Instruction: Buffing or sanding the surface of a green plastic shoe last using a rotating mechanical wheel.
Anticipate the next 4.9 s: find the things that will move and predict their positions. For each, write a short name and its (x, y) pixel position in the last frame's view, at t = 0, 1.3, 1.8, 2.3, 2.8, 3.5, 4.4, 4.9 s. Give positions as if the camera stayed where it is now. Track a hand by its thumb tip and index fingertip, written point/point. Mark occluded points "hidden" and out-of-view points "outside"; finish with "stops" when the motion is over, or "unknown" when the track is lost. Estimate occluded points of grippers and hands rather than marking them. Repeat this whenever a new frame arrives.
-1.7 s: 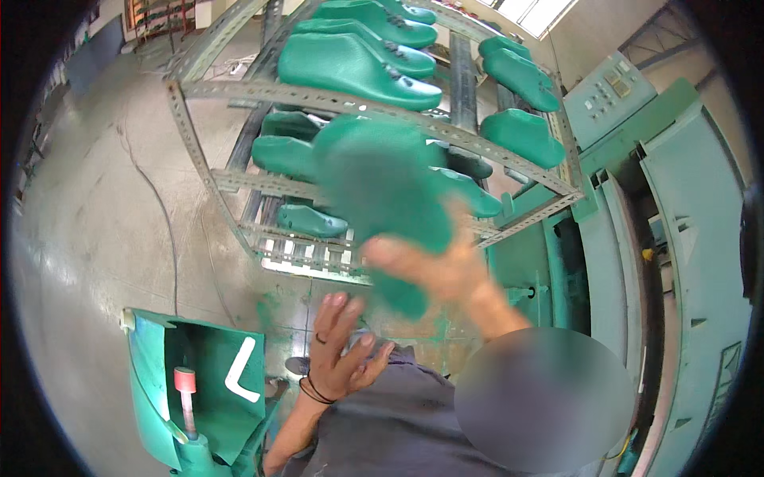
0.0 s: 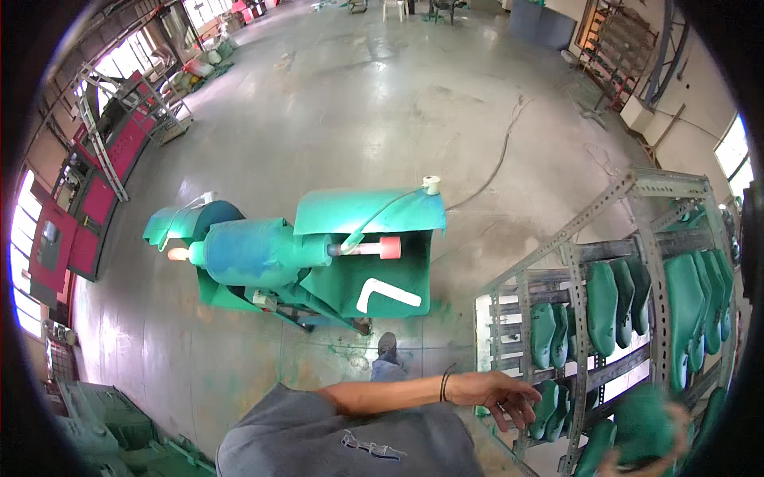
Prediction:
green plastic shoe last: (645, 429) (404, 296) stops
left hand: (524, 383)/(538, 400) (376, 263)/(406, 260) (379, 256)/(402, 256) (374, 259)/(397, 255) (377, 256)/(401, 255) (379, 260)/(405, 256) stops
right hand: (571, 447)/(632, 410) (403, 278)/(406, 287) (403, 272)/(404, 279) (402, 270)/(401, 278) (401, 270)/(405, 276) (404, 270)/(402, 284) (402, 274)/(398, 287) (402, 270)/(392, 290)

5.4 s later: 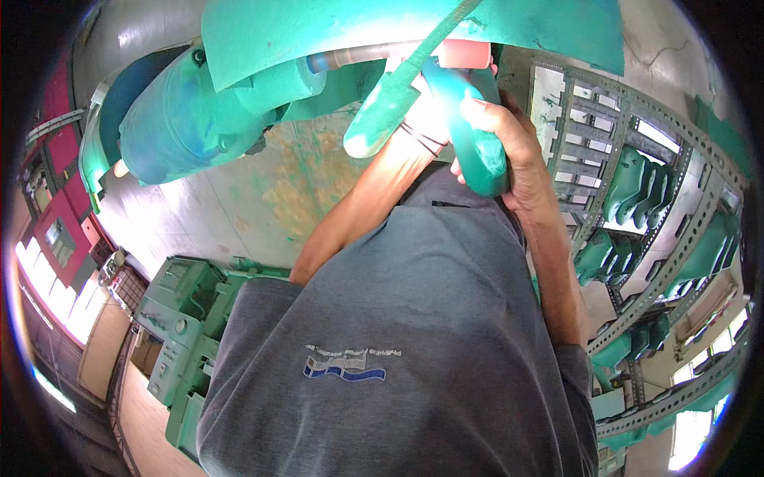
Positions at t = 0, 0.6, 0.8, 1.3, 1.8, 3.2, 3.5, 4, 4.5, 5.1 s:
left hand: (423, 53)/(479, 53) (421, 50)/(469, 46) (431, 37)/(475, 38) (413, 48)/(468, 51) (418, 48)/(469, 50) (398, 67)/(431, 69) (418, 89)/(431, 80) (420, 94)/(434, 74) (417, 88)/(428, 80) (424, 89)/(434, 78)
right hand: (481, 101)/(465, 104) (476, 102)/(468, 101) (477, 104)/(467, 103) (481, 111)/(460, 110) (478, 106)/(461, 100) (481, 108)/(469, 98) (490, 116)/(473, 103) (496, 116)/(463, 127) stops

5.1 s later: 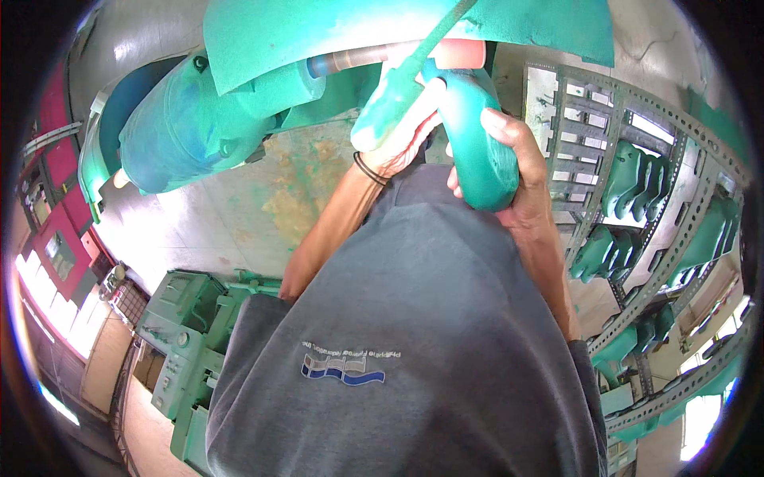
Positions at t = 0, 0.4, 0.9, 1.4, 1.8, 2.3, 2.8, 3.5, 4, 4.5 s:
left hand: (422, 92)/(431, 81) (428, 93)/(436, 84) (426, 97)/(429, 74) (429, 89)/(439, 78) (424, 89)/(438, 80) (419, 96)/(431, 86) (415, 103)/(430, 80) (417, 105)/(429, 77) (426, 112)/(423, 76) (427, 99)/(433, 89)

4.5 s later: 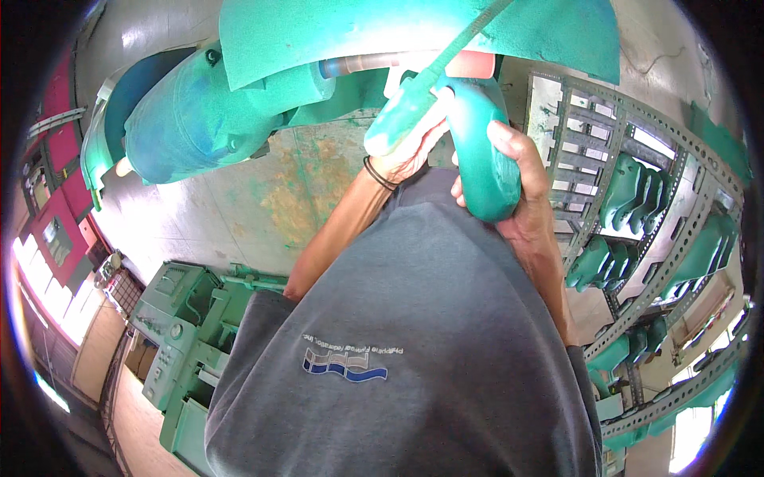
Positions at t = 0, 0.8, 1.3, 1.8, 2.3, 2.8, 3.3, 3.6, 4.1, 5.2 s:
green plastic shoe last: (481, 145) (465, 139) (471, 140) (475, 143) (481, 134) (489, 128) (486, 125) (478, 135) (474, 143) (476, 152)
left hand: (432, 105)/(438, 96) (414, 94)/(429, 80) (422, 101)/(432, 89) (427, 100)/(436, 84) (423, 97)/(434, 81) (431, 101)/(437, 83) (428, 103)/(434, 84) (418, 101)/(423, 75) (413, 98)/(427, 77) (421, 95)/(445, 92)
right hand: (500, 130)/(472, 135) (486, 117)/(449, 126) (488, 119)/(457, 128) (495, 124)/(463, 135) (497, 114)/(469, 127) (502, 109)/(479, 124) (499, 112)/(479, 116) (493, 132)/(472, 128) (497, 125)/(466, 145) (498, 142)/(466, 144)

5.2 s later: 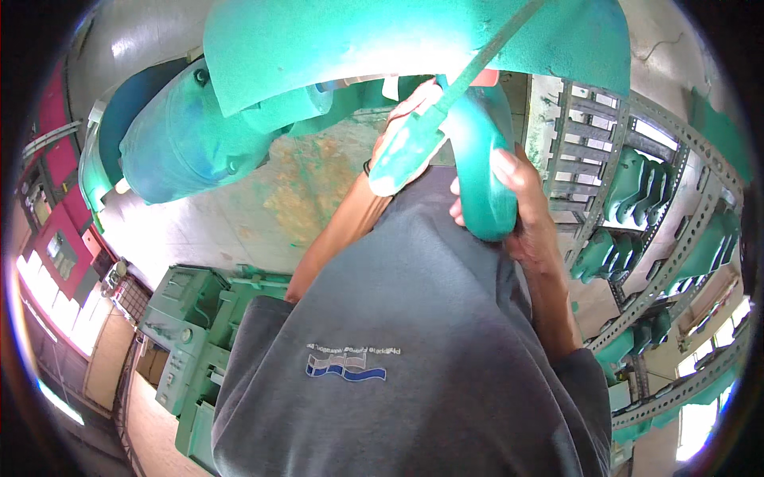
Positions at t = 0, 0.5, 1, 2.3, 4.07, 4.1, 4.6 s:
green plastic shoe last: (481, 157) (482, 144) (486, 141) (465, 137) (435, 159) (431, 160) (426, 153)
left hand: (423, 97)/(447, 93) (437, 98)/(447, 90) (425, 103)/(439, 87) (409, 86)/(441, 85) (444, 155)/(457, 152) (436, 147)/(456, 155) (427, 171)/(441, 163)
right hand: (505, 152)/(472, 149) (492, 171)/(485, 145) (508, 129)/(478, 148) (494, 125)/(449, 136) (483, 146)/(466, 150) (482, 142)/(467, 146) (463, 122)/(448, 117)

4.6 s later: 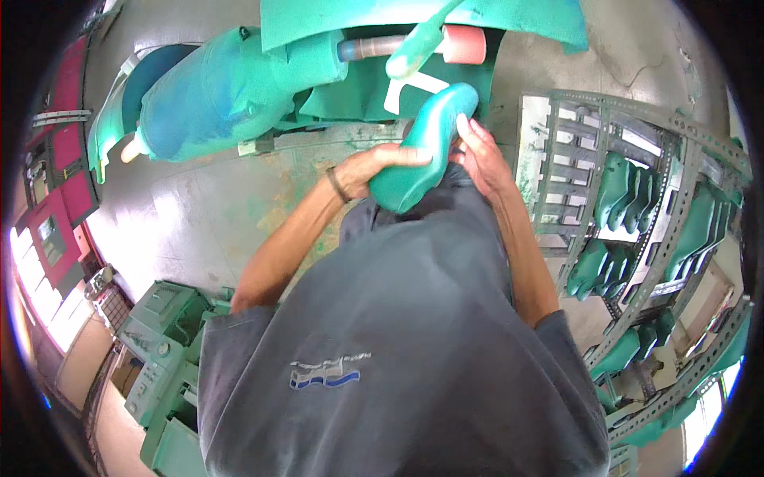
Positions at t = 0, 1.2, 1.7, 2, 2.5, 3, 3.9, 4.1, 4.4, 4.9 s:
green plastic shoe last: (425, 145) (422, 112) (425, 112) (423, 111) (423, 109) (414, 115) (420, 112) (421, 110) (421, 109) (416, 114)
left hand: (427, 153)/(439, 158) (408, 163)/(382, 108) (406, 164)/(382, 99) (404, 163)/(381, 98) (406, 161)/(387, 98) (406, 162)/(382, 109) (400, 164)/(375, 98) (400, 162)/(377, 96) (402, 161)/(377, 94) (402, 167)/(374, 103)
right hand: (459, 118)/(446, 118) (432, 108)/(436, 89) (430, 113)/(434, 89) (432, 107)/(437, 85) (432, 107)/(432, 88) (430, 105)/(421, 91) (429, 112)/(436, 86) (432, 114)/(438, 87) (429, 113)/(435, 84) (424, 119)/(432, 90)

